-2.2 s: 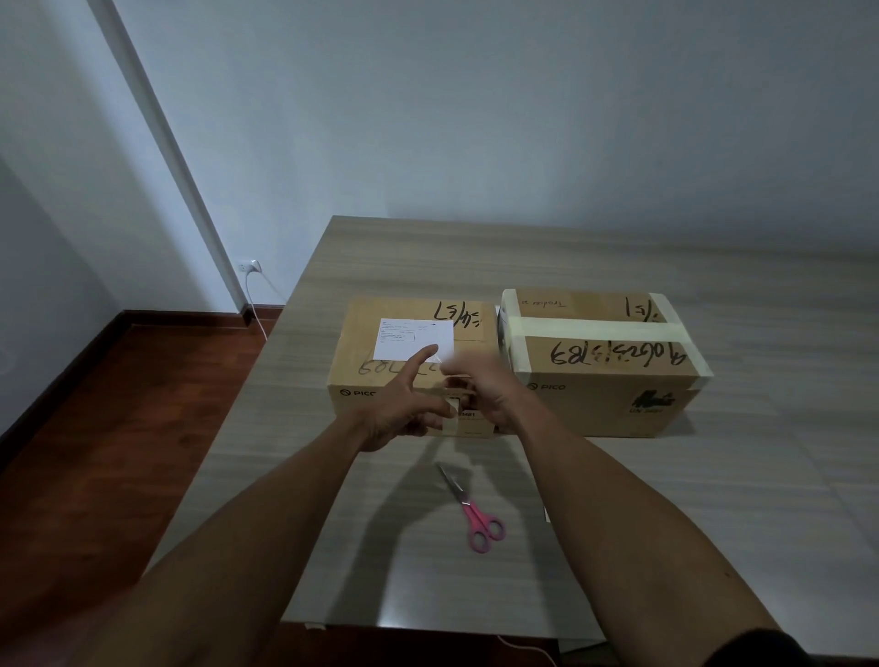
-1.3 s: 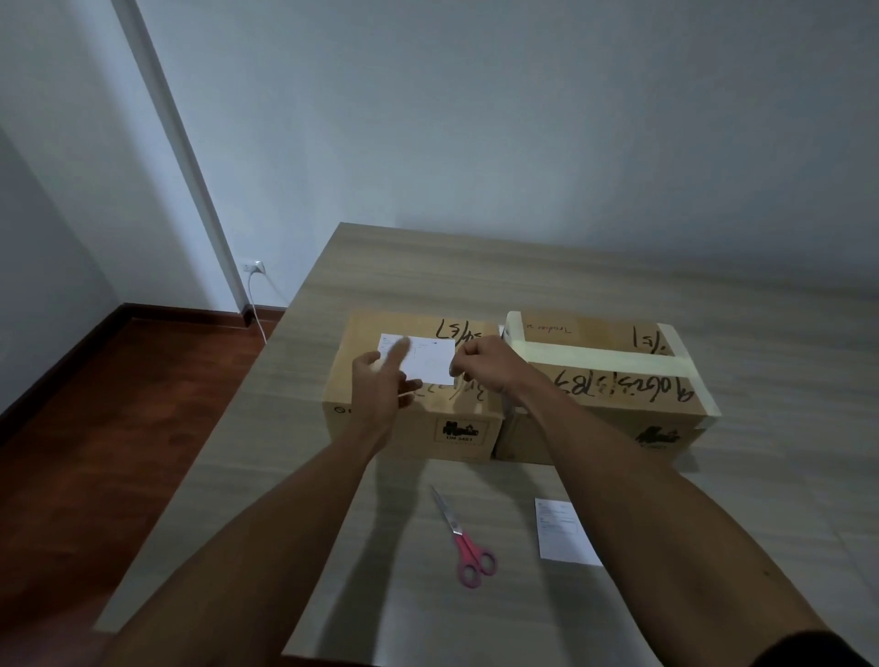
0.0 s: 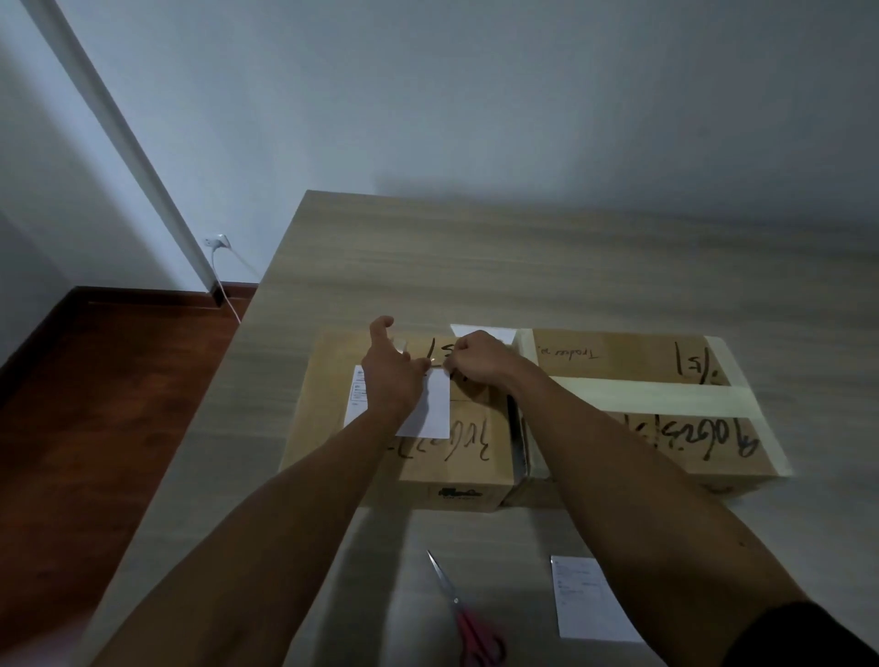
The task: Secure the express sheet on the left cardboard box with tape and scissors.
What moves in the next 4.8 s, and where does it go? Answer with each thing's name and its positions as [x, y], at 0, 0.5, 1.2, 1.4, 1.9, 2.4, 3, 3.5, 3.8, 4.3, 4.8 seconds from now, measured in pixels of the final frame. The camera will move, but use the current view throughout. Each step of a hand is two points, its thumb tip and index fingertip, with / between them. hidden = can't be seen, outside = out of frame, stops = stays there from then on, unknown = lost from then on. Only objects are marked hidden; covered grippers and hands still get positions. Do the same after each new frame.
small roll of clear tape: [398, 348] [403, 345] hidden hidden hidden [433, 394] [440, 418] [440, 420] [435, 414] [436, 399] [443, 399]
left hand: [426, 360]/[392, 322] [422, 362]/[397, 325] [430, 364]/[383, 325] [429, 364]/[379, 325] [416, 352]/[398, 321] [442, 406]/[417, 349] [448, 428]/[421, 368] [453, 444]/[418, 376] [453, 437]/[430, 391] [452, 406]/[435, 383] [459, 409]/[439, 374]
right hand: [446, 371]/[453, 373] [451, 372]/[467, 369] [447, 371]/[466, 363] [442, 370]/[465, 363] [453, 338]/[441, 333] [468, 388]/[444, 369] [470, 409]/[452, 409] [455, 438]/[443, 392] [456, 429]/[446, 397] [465, 396]/[450, 382] [467, 402]/[455, 378]

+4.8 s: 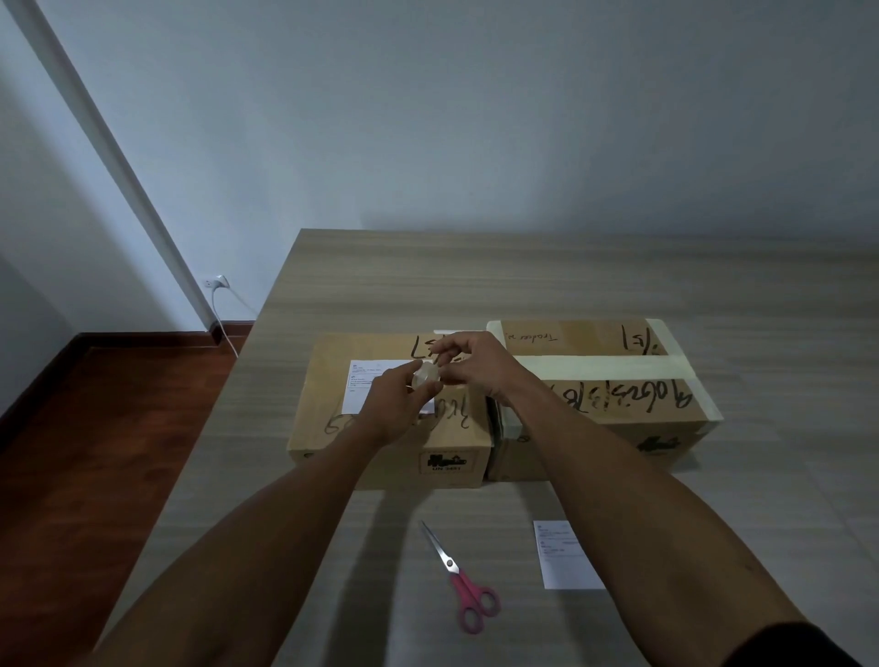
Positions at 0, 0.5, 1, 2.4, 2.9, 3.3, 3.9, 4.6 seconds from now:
small roll of clear tape: [426, 374] [427, 371] [427, 371] [425, 364] [426, 364] [427, 363] [433, 359] [436, 351]
left hand: [439, 379]/[422, 356] [441, 380]/[431, 363] [437, 386]/[419, 354] [436, 379]/[413, 369] [440, 385]/[423, 360] [439, 382]/[429, 344] [445, 364]/[433, 338] [449, 368]/[447, 335]
right hand: [445, 373]/[434, 355] [448, 371]/[435, 351] [447, 366]/[432, 350] [439, 360]/[433, 351] [434, 359]/[428, 348] [435, 357]/[427, 346] [436, 351]/[438, 365] [447, 346]/[437, 351]

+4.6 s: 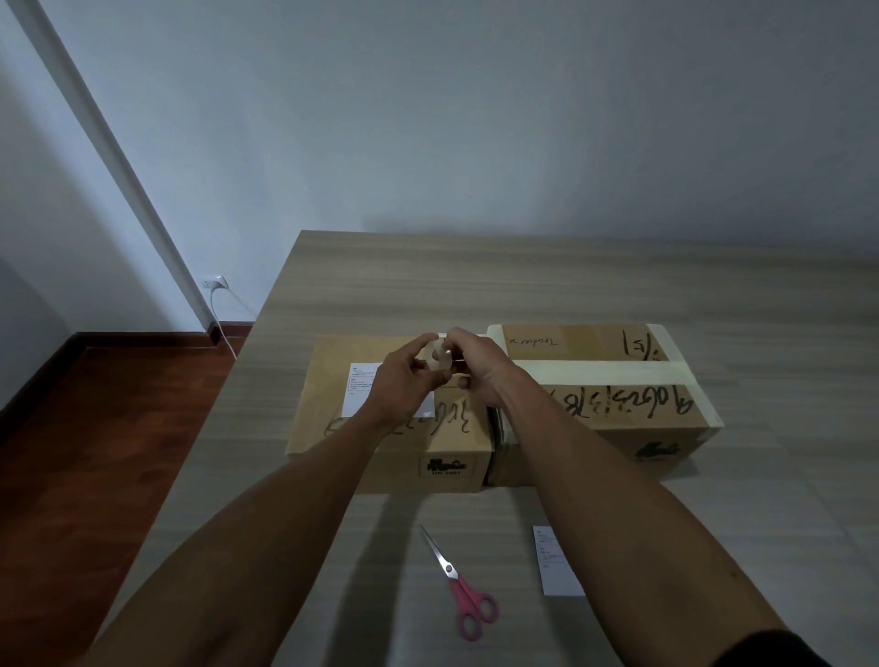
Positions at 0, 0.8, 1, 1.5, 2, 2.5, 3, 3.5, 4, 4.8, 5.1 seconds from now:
small roll of clear tape: [437, 355] [433, 354] [428, 351] [414, 355] [423, 365] [430, 364] [423, 364] [431, 366] [434, 369] [418, 362] [419, 357]
left hand: [450, 372]/[448, 339] [446, 368]/[445, 337] [442, 366]/[441, 341] [430, 357]/[408, 337] [433, 377]/[426, 344] [441, 368]/[428, 350] [437, 369]/[427, 355] [441, 381]/[430, 350] [444, 384]/[431, 351] [436, 369]/[417, 351] [436, 363]/[417, 342]
right hand: [448, 350]/[438, 354] [445, 357]/[434, 355] [443, 357]/[436, 356] [429, 354]/[418, 328] [442, 350]/[431, 338] [450, 348]/[429, 332] [443, 358]/[428, 341] [448, 365]/[442, 337] [449, 366]/[442, 345] [439, 360]/[426, 336] [443, 355]/[427, 328]

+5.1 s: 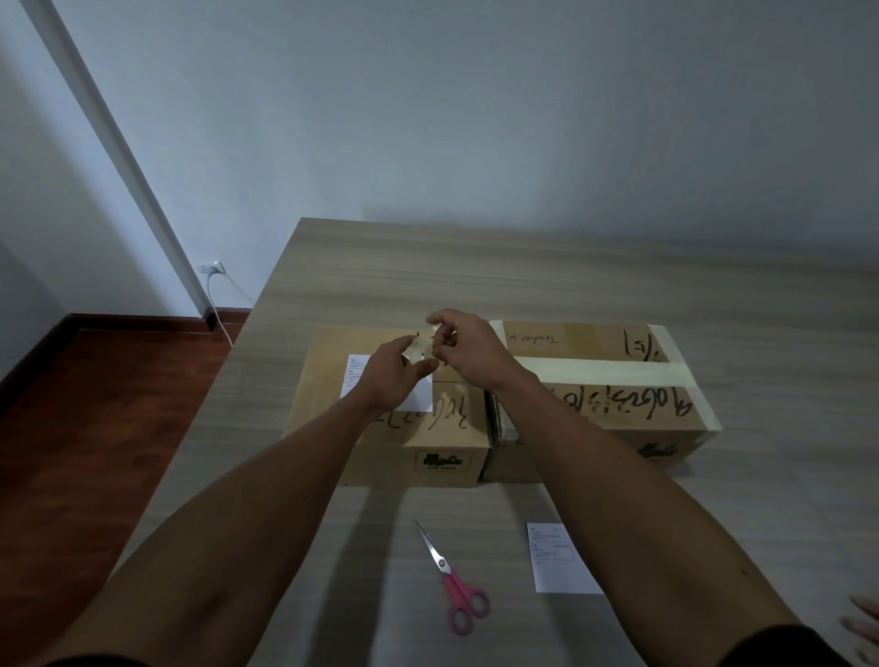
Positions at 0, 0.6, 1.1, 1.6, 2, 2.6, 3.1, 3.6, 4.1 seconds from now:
small roll of clear tape: [419, 351] [421, 353] [425, 361] [424, 365] [427, 371] [423, 373] [423, 367] stops
left hand: [437, 358]/[417, 336] [435, 362]/[427, 351] [440, 370]/[423, 352] [435, 373]/[419, 351] [439, 381]/[435, 374] [433, 383]/[430, 378] stops
right hand: [443, 350]/[429, 322] [444, 353]/[426, 331] [447, 361]/[429, 344] [447, 362]/[425, 343] [445, 370]/[424, 352] [441, 372]/[421, 353] [439, 364]/[420, 346] [442, 367]/[421, 350] [437, 362]/[418, 341]

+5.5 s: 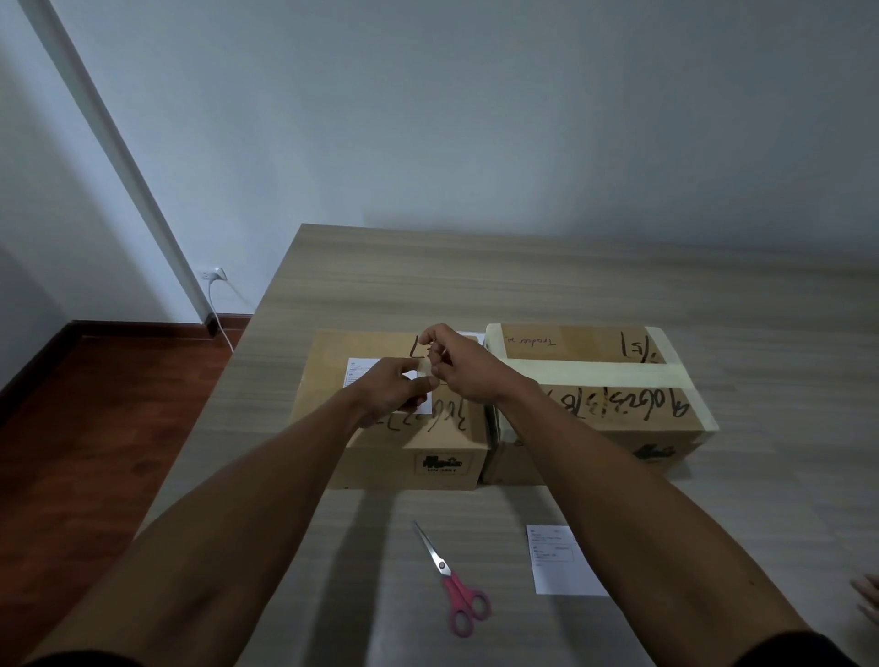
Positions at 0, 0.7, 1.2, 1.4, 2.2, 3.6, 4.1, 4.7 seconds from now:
left hand: [437, 380]/[440, 371] [434, 381]/[435, 374] [433, 373]/[436, 359] [431, 378]/[428, 354] [443, 381]/[442, 383] [425, 365]/[432, 357] [442, 378]/[436, 369] [440, 379]/[436, 343]
right hand: [441, 366]/[425, 347] [439, 364]/[422, 343] [436, 361]/[433, 351] [437, 357]/[437, 358] [446, 366]/[447, 357] [444, 335]/[443, 350] [444, 339]/[444, 349] [438, 331]/[437, 340]

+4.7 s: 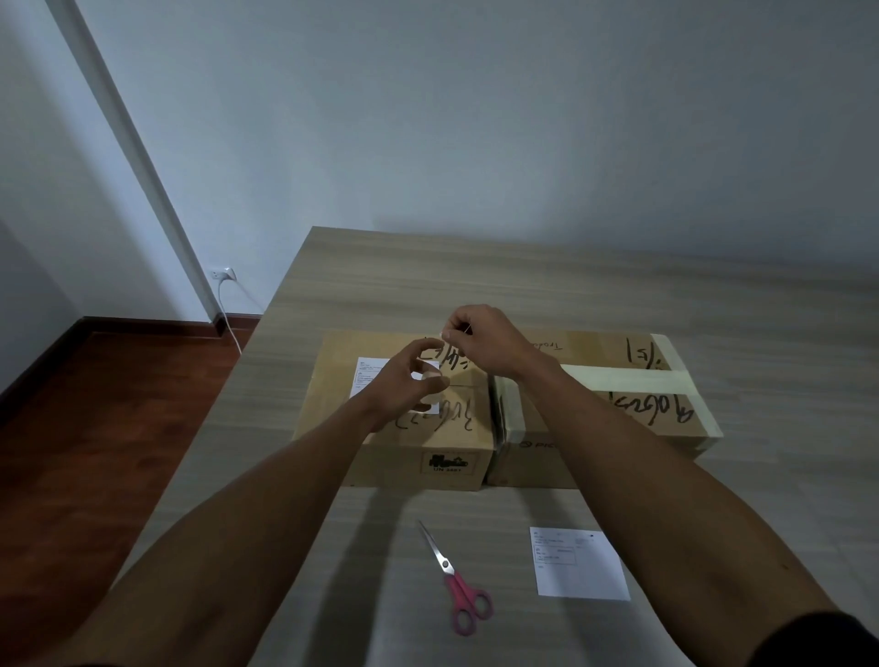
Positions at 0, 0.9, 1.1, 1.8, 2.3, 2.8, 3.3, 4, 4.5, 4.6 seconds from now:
small roll of clear tape: [431, 384] [425, 390] [420, 396] [432, 414] [446, 445] [426, 431] [396, 396] [419, 387] [421, 397] [419, 397]
pink-handled scissors: [453, 579] [453, 579] [453, 579] [452, 584] [458, 574] [473, 513] [497, 369] [484, 363] [498, 373] [500, 370]
left hand: [449, 378]/[446, 344] [438, 383]/[431, 339] [433, 386]/[428, 341] [445, 409]/[430, 356] [459, 441]/[443, 384] [438, 431]/[439, 366] [409, 394]/[414, 328] [430, 390]/[441, 327] [431, 399]/[440, 318] [428, 399]/[433, 316]
right hand: [447, 332]/[446, 340] [471, 366]/[469, 379] [470, 396]/[467, 405] [465, 631]/[482, 584] [468, 602]/[481, 585] [496, 534]/[504, 512] [517, 394]/[528, 393] [510, 394]/[528, 389] [522, 393]/[536, 389] [521, 393]/[536, 388]

